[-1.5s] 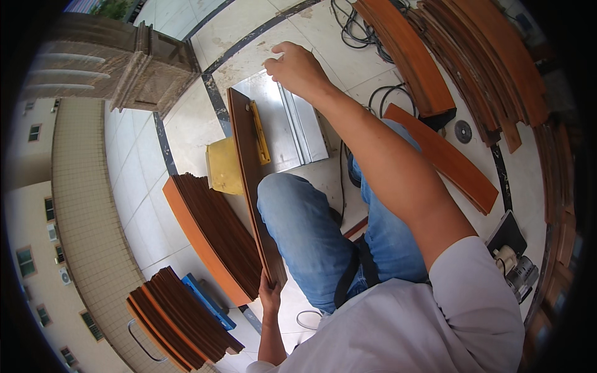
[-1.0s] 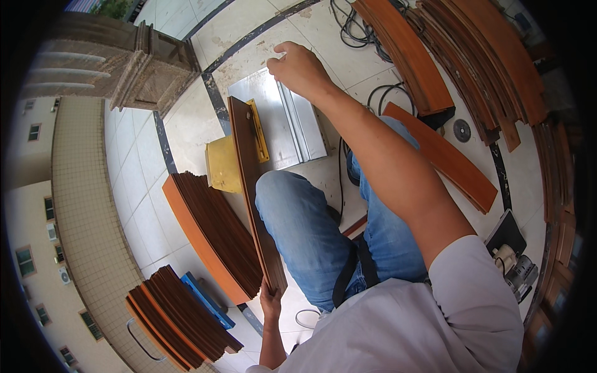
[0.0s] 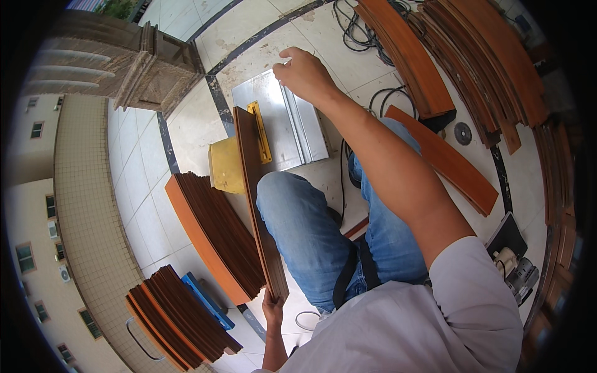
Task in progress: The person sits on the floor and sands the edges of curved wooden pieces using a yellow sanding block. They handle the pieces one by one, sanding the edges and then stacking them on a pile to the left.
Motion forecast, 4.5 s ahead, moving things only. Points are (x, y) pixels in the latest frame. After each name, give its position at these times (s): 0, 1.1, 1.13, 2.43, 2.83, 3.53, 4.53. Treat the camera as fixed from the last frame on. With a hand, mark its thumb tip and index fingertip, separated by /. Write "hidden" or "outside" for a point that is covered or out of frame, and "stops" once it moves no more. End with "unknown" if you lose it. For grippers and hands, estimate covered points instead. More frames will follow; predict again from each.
reddish-brown wooden plank: (254, 198) (170, 188) (167, 186) (126, 136) (124, 131) (126, 119) (196, 187)
left hand: (283, 298)/(271, 280) (95, 276)/(87, 263) (89, 270)/(82, 257) (41, 206)/(48, 195) (38, 194)/(44, 182) (37, 170)/(43, 163) (245, 289)/(244, 277)
right hand: (278, 68)/(286, 56) (185, 193)/(151, 179) (183, 190)/(148, 174) (172, 158)/(147, 100) (172, 155)/(150, 94) (176, 150)/(153, 86) (203, 130)/(181, 151)

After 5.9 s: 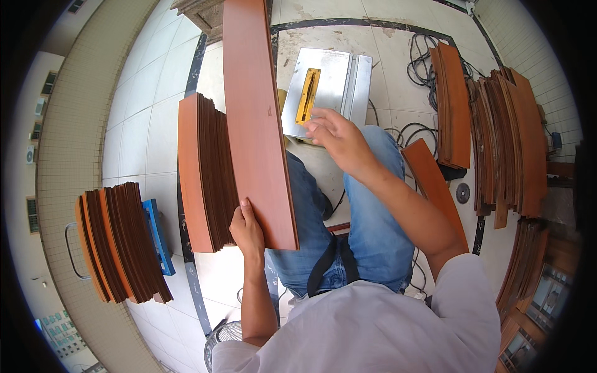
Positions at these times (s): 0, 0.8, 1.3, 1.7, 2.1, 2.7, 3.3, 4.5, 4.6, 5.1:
reddish-brown wooden plank: (254, 121) (298, 164) (303, 172) (293, 145) (242, 194) (228, 155) (250, 141) stops
left hand: (244, 198)/(253, 213) (267, 232)/(287, 219) (287, 235)/(291, 218) (256, 224)/(259, 207) (146, 184)/(128, 131) (207, 183)/(216, 191) (237, 140)/(228, 166) (246, 136)/(232, 158) stops
right hand: (312, 123)/(308, 118) (307, 85)/(289, 97) (313, 85)/(295, 95) (280, 71)/(270, 88) (172, 180)/(207, 157) (281, 101)/(288, 107) (271, 113)/(269, 117) (279, 117)/(284, 120) (277, 117)/(281, 121) (276, 119)/(279, 124)

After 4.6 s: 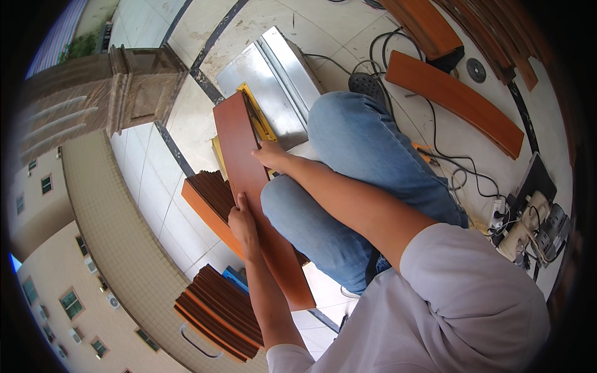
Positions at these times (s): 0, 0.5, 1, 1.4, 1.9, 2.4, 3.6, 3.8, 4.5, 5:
reddish-brown wooden plank: (249, 186) (247, 188) (248, 189) (231, 211) (249, 268) (268, 285) (262, 147) (277, 142) (319, 123) (323, 124)
yellow air blow gun: (423, 151) (423, 151) (423, 151) hidden hidden hidden (409, 149) (412, 152) (457, 173) (449, 242)
left hand: (240, 193)/(247, 213) (240, 193)/(243, 214) (240, 195)/(245, 214) (224, 226)/(243, 227) (244, 272)/(226, 287) (237, 260)/(218, 265) (288, 212)/(301, 209) (302, 203)/(307, 204) (345, 172)/(331, 179) (350, 170)/(331, 173)
right hand: (251, 153)/(259, 148) (252, 154)/(260, 152) (249, 153)/(256, 152) (217, 185)/(226, 188) (232, 246)/(200, 227) (338, 262)/(342, 233) (425, 158)/(423, 149) (424, 161)/(424, 146) (467, 194)/(468, 176) (465, 265)/(470, 246)

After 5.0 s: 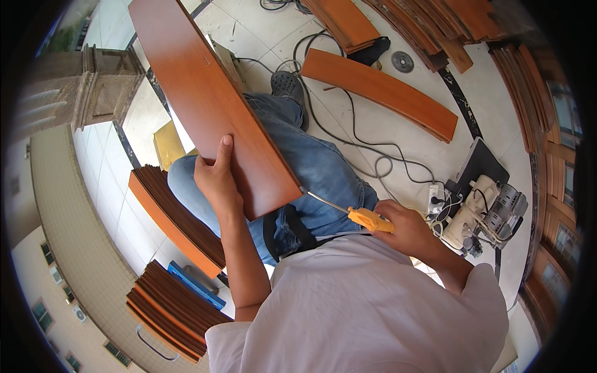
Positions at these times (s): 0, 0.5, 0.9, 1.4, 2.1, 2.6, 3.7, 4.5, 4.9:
reddish-brown wooden plank: (210, 103) (207, 76) (195, 73) (197, 100) (200, 118) (155, 220) (176, 220) (172, 220) (150, 200)
yellow air blow gun: (367, 219) (303, 69) outside (261, 58) (272, 87) hidden hidden hidden (335, 143)
left hand: (228, 136)/(222, 144) (233, 139)/(221, 145) (231, 145)/(216, 151) (204, 159)/(225, 157) (206, 181)/(231, 181) (180, 260)/(185, 264) (208, 240)/(188, 250) (200, 241)/(182, 246) (169, 214)/(170, 209)
right hand: (373, 234)/(378, 214) (316, 92)/(345, 94) outside (292, 84)/(316, 97) (302, 87)/(321, 81) (364, 129)/(372, 125) (362, 133)/(370, 129) (353, 140)/(360, 135) (352, 136)/(357, 128)

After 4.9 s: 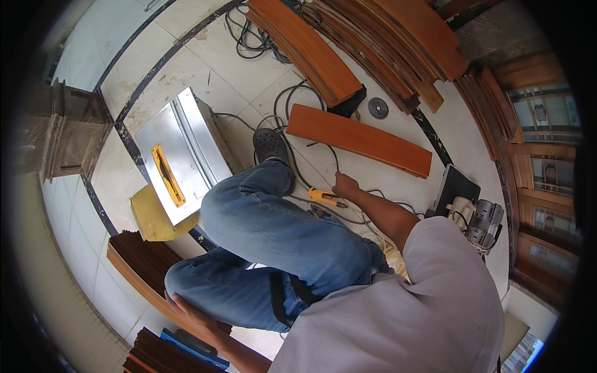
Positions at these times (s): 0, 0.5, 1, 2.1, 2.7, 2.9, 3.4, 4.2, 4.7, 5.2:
reddish-brown wooden plank: (362, 137) (359, 133) (354, 134) (351, 287) (83, 198) (104, 209) (140, 183) (135, 156) (135, 139) (139, 145)
left hand: (171, 295)/(167, 287) (167, 297)/(165, 288) (168, 292)/(163, 286) (198, 328)/(173, 314) (145, 305)/(139, 296) (148, 269)/(145, 263) (171, 230)/(167, 228) (165, 216)/(161, 204) (160, 193)/(157, 182) (164, 202)/(159, 188)
right hand: (337, 188)/(340, 178) (363, 157)/(362, 124) (371, 163)/(359, 130) (321, 287)/(255, 225) (128, 217)/(124, 213) (192, 191)/(197, 182) (185, 184)/(193, 170) (194, 196)/(204, 184) (185, 188)/(198, 180) (183, 191)/(195, 183)

